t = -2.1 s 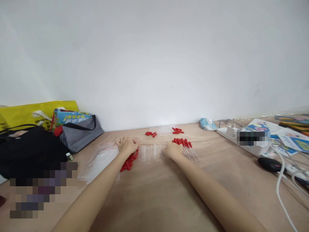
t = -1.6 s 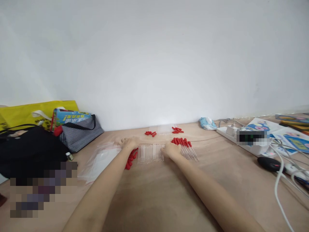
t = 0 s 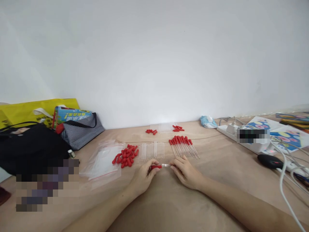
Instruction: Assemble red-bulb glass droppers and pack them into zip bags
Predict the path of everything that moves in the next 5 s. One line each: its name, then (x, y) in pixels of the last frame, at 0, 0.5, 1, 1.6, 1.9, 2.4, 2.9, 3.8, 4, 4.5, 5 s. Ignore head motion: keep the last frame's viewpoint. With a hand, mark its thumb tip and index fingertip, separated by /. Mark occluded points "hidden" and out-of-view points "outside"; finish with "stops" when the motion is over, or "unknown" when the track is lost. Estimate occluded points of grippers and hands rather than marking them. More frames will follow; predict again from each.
red rubber bulb: (156, 167) (157, 168) (156, 173) (157, 174) (156, 171) (155, 170) (185, 134) hidden hidden hidden hidden
clear glass dropper tube: (169, 166) (169, 167) (170, 171) (169, 172) (168, 171) (167, 169) (189, 143) hidden hidden hidden hidden
red rubber bulb: hidden hidden hidden hidden hidden hidden hidden hidden hidden (128, 149) (154, 172)
clear glass dropper tube: hidden hidden hidden hidden hidden hidden hidden hidden hidden (164, 150) (172, 157)
left hand: (157, 168)/(160, 166) (160, 169)/(162, 172) (162, 173)/(162, 177) (162, 174)/(162, 179) (161, 173)/(163, 174) (159, 170)/(163, 167) (156, 173)/(157, 160) (159, 173)/(160, 174) (149, 160)/(148, 164) (133, 149)/(129, 151) (156, 173)/(156, 174)
right hand: (173, 167)/(170, 169) (173, 169)/(169, 171) (174, 170)/(171, 175) (169, 172)/(167, 177) (169, 172)/(167, 175) (168, 172)/(165, 172) (188, 143)/(188, 143) (166, 148)/(169, 150) (163, 148)/(167, 148) (164, 147)/(167, 148) (171, 158)/(170, 160)

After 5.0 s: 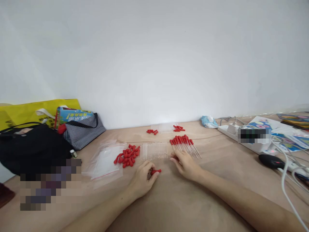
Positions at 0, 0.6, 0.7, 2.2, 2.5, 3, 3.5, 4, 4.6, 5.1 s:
red rubber bulb: (156, 171) (157, 168) (157, 168) (159, 177) (159, 172) (157, 173) (157, 172) (159, 168) (187, 138) (187, 138)
clear glass dropper tube: (174, 157) (169, 167) (169, 167) (170, 175) (172, 171) (170, 170) (170, 170) (171, 167) (191, 147) (191, 148)
left hand: (157, 173)/(157, 173) (158, 169)/(160, 170) (158, 169)/(160, 170) (164, 176)/(164, 182) (161, 174)/(164, 172) (162, 173)/(163, 176) (163, 173)/(164, 176) (159, 173)/(160, 165) (156, 173)/(157, 170) (156, 172)/(157, 170)
right hand: (173, 158)/(171, 159) (173, 169)/(169, 170) (173, 169)/(169, 170) (168, 175)/(167, 180) (171, 171)/(170, 172) (169, 170)/(169, 175) (169, 170)/(168, 174) (174, 167)/(171, 167) (190, 145)/(188, 144) (181, 145)/(182, 147)

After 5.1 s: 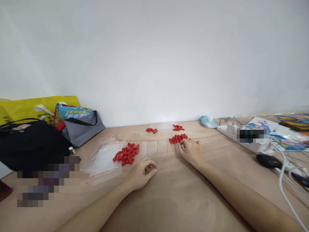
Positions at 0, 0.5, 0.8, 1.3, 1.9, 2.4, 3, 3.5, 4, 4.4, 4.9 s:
red rubber bulb: hidden hidden (129, 143) (132, 141) (156, 166) (155, 166) (155, 173) (156, 175) (155, 168) (171, 137) (171, 138)
clear glass dropper tube: hidden hidden (168, 147) (175, 157) (168, 163) (166, 166) (167, 171) (168, 174) (167, 169) (175, 146) (174, 148)
left hand: (155, 170)/(156, 168) (151, 164)/(152, 164) (132, 143)/(131, 145) (134, 140)/(134, 145) (157, 167)/(161, 169) (157, 167)/(160, 170) (160, 173)/(161, 178) (160, 176)/(161, 181) (158, 170)/(159, 168) (153, 168)/(152, 170) (153, 168)/(152, 169)
right hand: (180, 144)/(181, 145) (169, 146)/(169, 147) (169, 144)/(170, 146) (177, 158)/(179, 162) (173, 165)/(166, 165) (170, 170)/(163, 168) (170, 172)/(170, 176) (168, 174)/(169, 181) (169, 172)/(166, 171) (176, 145)/(173, 145) (173, 146)/(172, 145)

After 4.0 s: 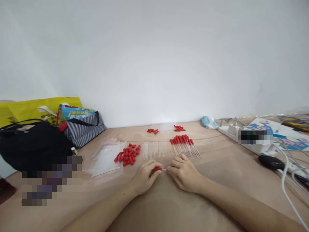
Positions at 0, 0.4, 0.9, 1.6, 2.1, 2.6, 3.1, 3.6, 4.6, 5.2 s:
red rubber bulb: (157, 169) (173, 138) (173, 139) hidden hidden hidden hidden hidden hidden hidden
clear glass dropper tube: (168, 170) (176, 147) (176, 148) hidden hidden hidden hidden hidden hidden hidden
red rubber bulb: hidden hidden hidden (125, 138) (125, 139) (147, 162) (157, 173) (159, 165) (158, 172) (159, 176)
clear glass dropper tube: hidden hidden hidden hidden (166, 149) (171, 147) (169, 164) (170, 165) (169, 171) (170, 175)
left hand: (159, 170)/(161, 168) (154, 169)/(153, 170) (154, 169)/(153, 170) (130, 140)/(129, 141) (132, 140)/(129, 143) (150, 158)/(151, 163) (158, 175)/(161, 173) (159, 167)/(164, 168) (162, 173)/(162, 178) (163, 176)/(162, 183)
right hand: (171, 172)/(168, 172) (177, 146)/(175, 146) (174, 146)/(173, 146) (170, 146)/(172, 149) (168, 147)/(169, 147) (172, 146)/(173, 147) (175, 167)/(168, 165) (174, 168)/(169, 169) (176, 171)/(169, 170) (172, 175)/(171, 180)

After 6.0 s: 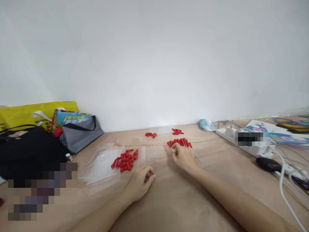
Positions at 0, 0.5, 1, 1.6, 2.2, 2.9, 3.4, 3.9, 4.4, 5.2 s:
clear glass dropper tube: (174, 153) (171, 155) hidden hidden (167, 155) stops
red rubber bulb: hidden hidden hidden (136, 144) (152, 171) (153, 171) (155, 178) (155, 180) (163, 156) (167, 145)
clear glass dropper tube: hidden hidden hidden (161, 154) (165, 167) (165, 171) (167, 175) (167, 179) (174, 162) (171, 154)
left hand: (153, 176)/(153, 176) (154, 176)/(154, 178) (137, 149)/(133, 152) (136, 145)/(134, 148) (153, 173)/(157, 172) (156, 173)/(160, 175) (158, 178)/(160, 184) (160, 181)/(161, 187) (152, 176)/(153, 170) (154, 179)/(154, 180)
right hand: (175, 154)/(172, 150) (169, 153)/(168, 152) (164, 151)/(167, 154) (162, 151)/(163, 152) (172, 168)/(165, 168) (171, 174)/(164, 173) (173, 177)/(169, 180) (169, 178)/(167, 183) (175, 165)/(171, 163) (168, 151)/(168, 153)

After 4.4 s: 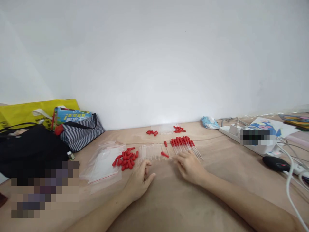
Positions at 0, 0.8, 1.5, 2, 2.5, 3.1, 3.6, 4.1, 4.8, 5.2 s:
red rubber bulb: (165, 155) (168, 143) stops
clear glass dropper tube: (175, 160) (172, 152) hidden hidden hidden (173, 153) stops
red rubber bulb: hidden hidden (126, 141) (127, 143) (139, 142) (153, 169) (156, 170) (155, 174) (157, 180) (157, 174)
clear glass dropper tube: hidden hidden (160, 152) (162, 151) (170, 144) (172, 163) (167, 168) (167, 173) (168, 178) (170, 174)
left hand: (154, 174)/(154, 168) (155, 177)/(156, 178) (129, 144)/(130, 145) (131, 148)/(128, 150) (136, 144)/(135, 147) (155, 171)/(158, 172) (157, 171)/(159, 175) (158, 174)/(159, 180) (162, 180)/(162, 187) (158, 180)/(160, 166)
right hand: (177, 163)/(173, 162) (169, 149)/(169, 151) (162, 150)/(164, 150) (166, 149)/(165, 151) (173, 148)/(171, 148) (177, 166)/(171, 166) (174, 170)/(168, 171) (174, 173)/(166, 174) (170, 177)/(168, 183) (171, 174)/(173, 177)

